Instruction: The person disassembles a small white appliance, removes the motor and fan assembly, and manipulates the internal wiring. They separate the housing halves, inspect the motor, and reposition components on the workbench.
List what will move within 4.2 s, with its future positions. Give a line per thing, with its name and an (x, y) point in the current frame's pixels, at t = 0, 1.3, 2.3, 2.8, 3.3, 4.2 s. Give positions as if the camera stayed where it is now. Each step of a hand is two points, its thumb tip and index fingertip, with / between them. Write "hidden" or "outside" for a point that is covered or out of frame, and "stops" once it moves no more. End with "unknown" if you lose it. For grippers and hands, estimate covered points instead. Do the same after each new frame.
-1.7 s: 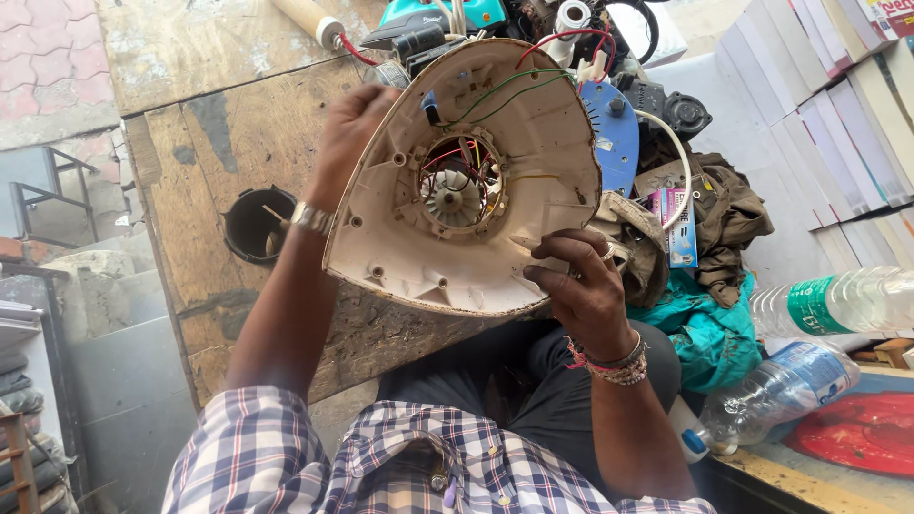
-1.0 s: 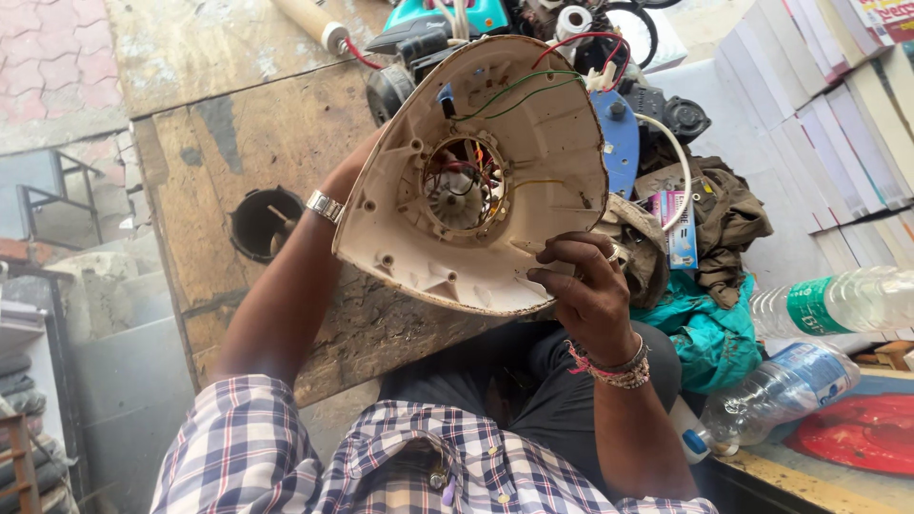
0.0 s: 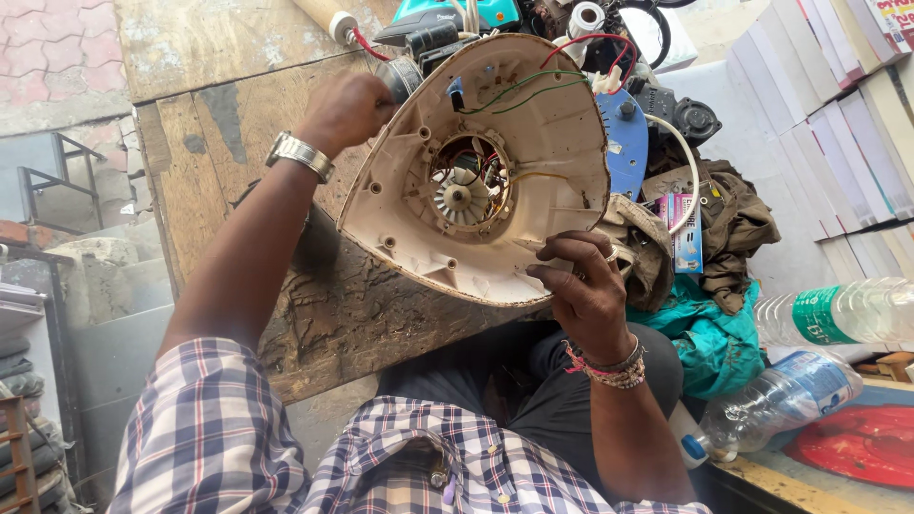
left hand: (387, 106)/(386, 113) (411, 131)/(413, 128) (389, 147)/(408, 146) (394, 139)/(403, 142) (436, 103)/(442, 103) (430, 131)/(439, 124)

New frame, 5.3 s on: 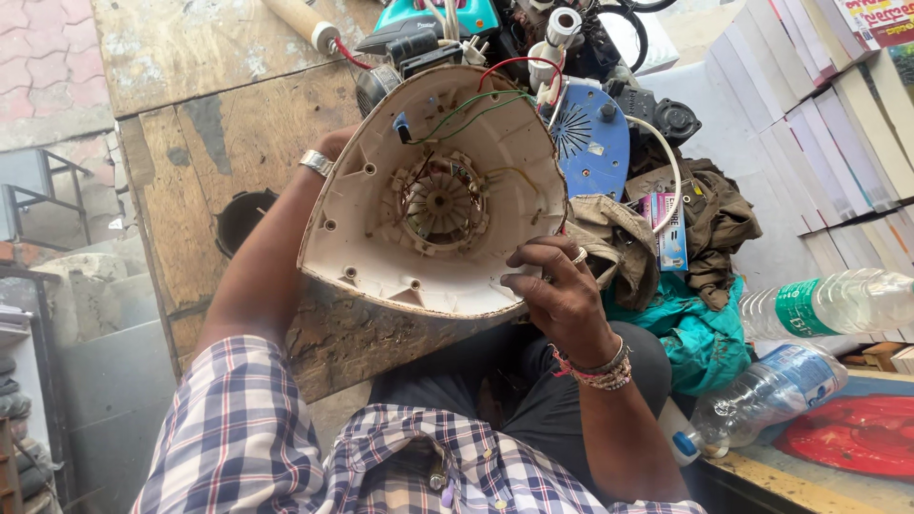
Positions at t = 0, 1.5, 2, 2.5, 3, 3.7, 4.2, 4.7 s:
white appliance main housing: (436, 193) (465, 189) (456, 187) (459, 187) (444, 180) (423, 174) (425, 191) (418, 193)
left hand: (409, 121)/(419, 124) (410, 179)/(396, 110) (410, 174)/(401, 115) (413, 173)/(402, 116) (395, 170)/(388, 112) (371, 161)/(367, 115) (372, 185)/(363, 145) (375, 188)/(360, 143)
right hand: (520, 286)/(507, 279) (514, 234)/(523, 235) (515, 208)/(516, 212) (499, 209)/(509, 208) (499, 131)/(533, 143) (526, 174)/(539, 131) (516, 167)/(546, 105) (466, 162)/(454, 143)

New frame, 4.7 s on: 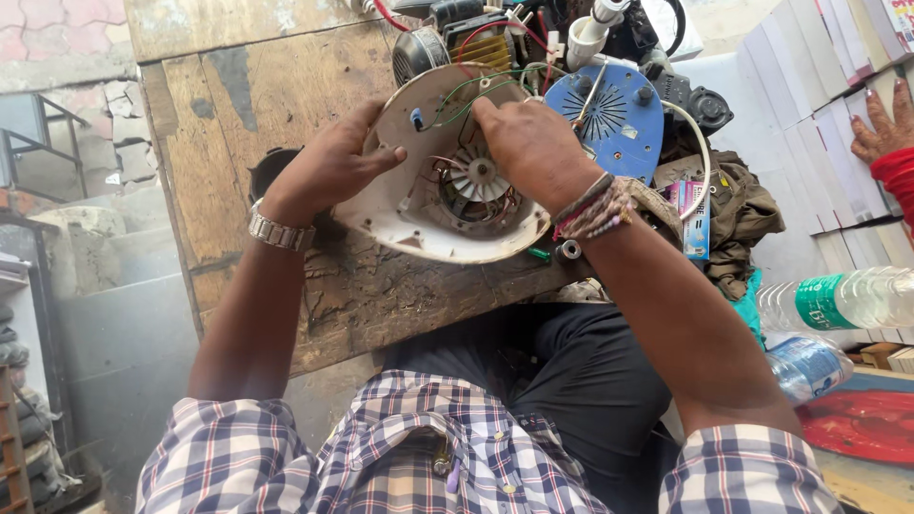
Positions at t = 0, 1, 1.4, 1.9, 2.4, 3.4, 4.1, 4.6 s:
left hand: (404, 156)/(390, 108) (398, 144)/(386, 86) (381, 151)/(372, 86) (393, 158)/(380, 92) (381, 166)/(366, 109) (384, 157)/(362, 97) (401, 163)/(386, 95) (407, 143)/(394, 69)
right hand: (497, 136)/(486, 116) (514, 204)/(512, 186) (535, 161)/(538, 172) (570, 174)/(575, 158) (510, 214)/(511, 189) (483, 237)/(481, 208) (492, 233)/(494, 204) (485, 237)/(487, 207)

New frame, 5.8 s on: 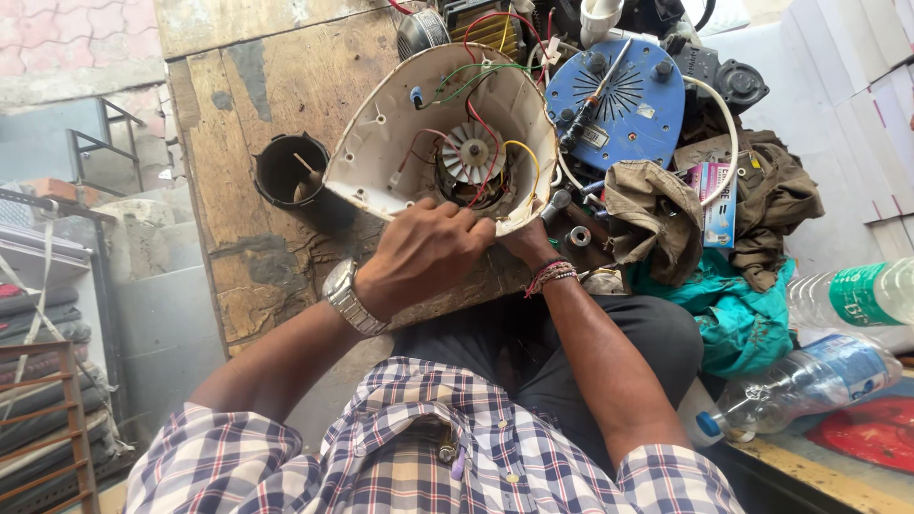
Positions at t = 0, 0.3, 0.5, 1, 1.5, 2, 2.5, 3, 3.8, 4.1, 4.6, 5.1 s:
white appliance main housing: (446, 138) (444, 140) (446, 141) (450, 148) (437, 124) (443, 126) (413, 109) (406, 100) (441, 217) (442, 220) (445, 226) (458, 220)
white domed top cover: hidden hidden hidden hidden hidden hidden (476, 201) (469, 194) (493, 142) (453, 111) (439, 135) (592, 69)
motor with white fan and wires: (473, 157) (473, 155) (475, 158) (478, 164) (475, 158) (474, 153) (446, 120) (430, 107) hidden hidden hidden (455, 159)
left hand: (471, 238)/(469, 239) (471, 241)/(470, 237) (474, 241)/(473, 237) (479, 247)/(478, 244) (469, 228)/(473, 222) (471, 218)/(476, 216) (456, 178)/(444, 175) (436, 163)/(423, 152) (396, 200)/(427, 185) (403, 194)/(418, 198) (410, 214)/(404, 207) (411, 191)/(391, 155)
right hand: (472, 219)/(475, 201) (475, 215)/(477, 201) (474, 218)/(475, 192) (478, 216)/(483, 180) (482, 230)/(488, 208) (474, 231)/(484, 207) (464, 217)/(498, 150) (471, 204)/(484, 169) (477, 181)/(501, 140) (434, 176)/(448, 121) (449, 212)/(451, 164) (603, 137)/(626, 108)

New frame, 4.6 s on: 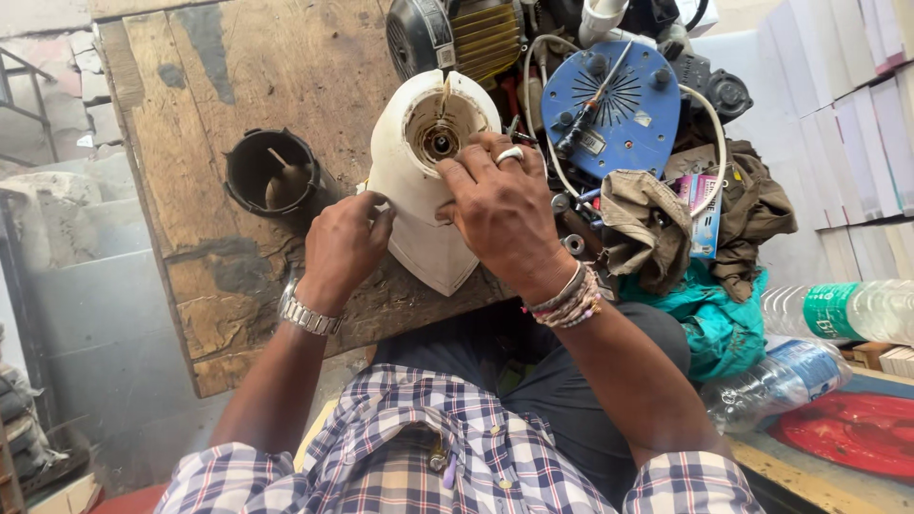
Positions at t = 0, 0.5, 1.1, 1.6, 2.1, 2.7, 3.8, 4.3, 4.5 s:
white domed top cover: (437, 137) (600, 75) (611, 154) stops
motor with white fan and wires: hidden (441, 155) (436, 150) (435, 149) (441, 151) (438, 146) (426, 135) stops
left hand: (392, 212)/(384, 203) (394, 187)/(372, 147) (422, 193)/(372, 122) (459, 187)/(398, 83) (451, 175)/(440, 116) (445, 164)/(446, 112) (428, 153)/(431, 84) (435, 149)/(435, 80) (433, 146)/(433, 76)
right hand: (440, 215)/(445, 166) (602, 145)/(629, 117) (588, 191)/(609, 149) (425, 236)/(506, 133) (421, 238)/(495, 133) (421, 231)/(494, 128) (461, 175)/(465, 145) (441, 203)/(448, 186) (444, 187)/(463, 159)

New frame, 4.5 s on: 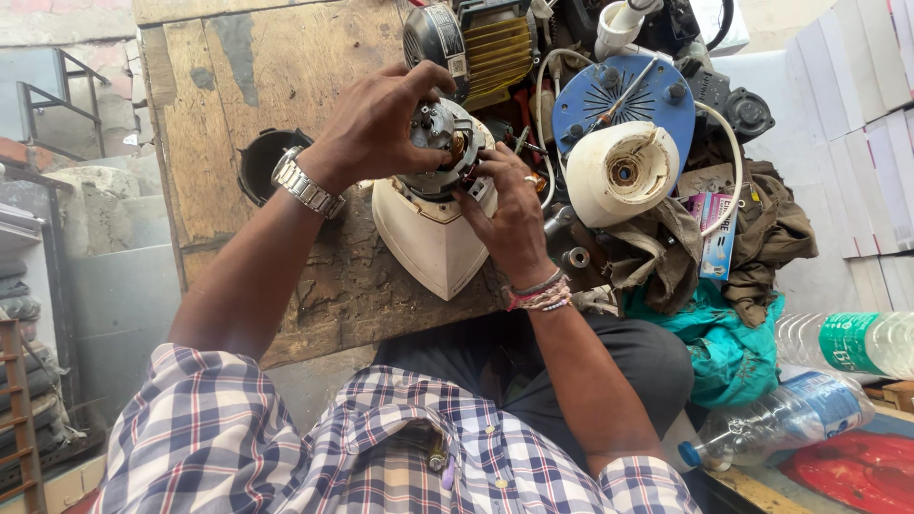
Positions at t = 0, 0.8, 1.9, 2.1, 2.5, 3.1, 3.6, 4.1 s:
white appliance main housing: (434, 231) (429, 231) (432, 225) (433, 223) (433, 228) (432, 231) (440, 258) (443, 260)
motor with white fan and wires: (437, 141) (437, 141) (434, 151) (434, 151) (441, 146) (435, 156) (450, 198) (453, 204)
left hand: (444, 153)/(447, 86) (445, 150)/(449, 79) (414, 165)/(446, 67) (414, 163)/(395, 74) (462, 183)/(436, 96) (443, 188)/(453, 130) (460, 231)/(437, 143) (461, 233)/(425, 156)
right hand: (454, 194)/(474, 167) (439, 227)/(448, 187) (462, 230)/(494, 157) (464, 212)/(497, 153) (461, 213)/(476, 166) (457, 219)/(482, 168) (451, 251)/(495, 163) (462, 258)/(499, 172)

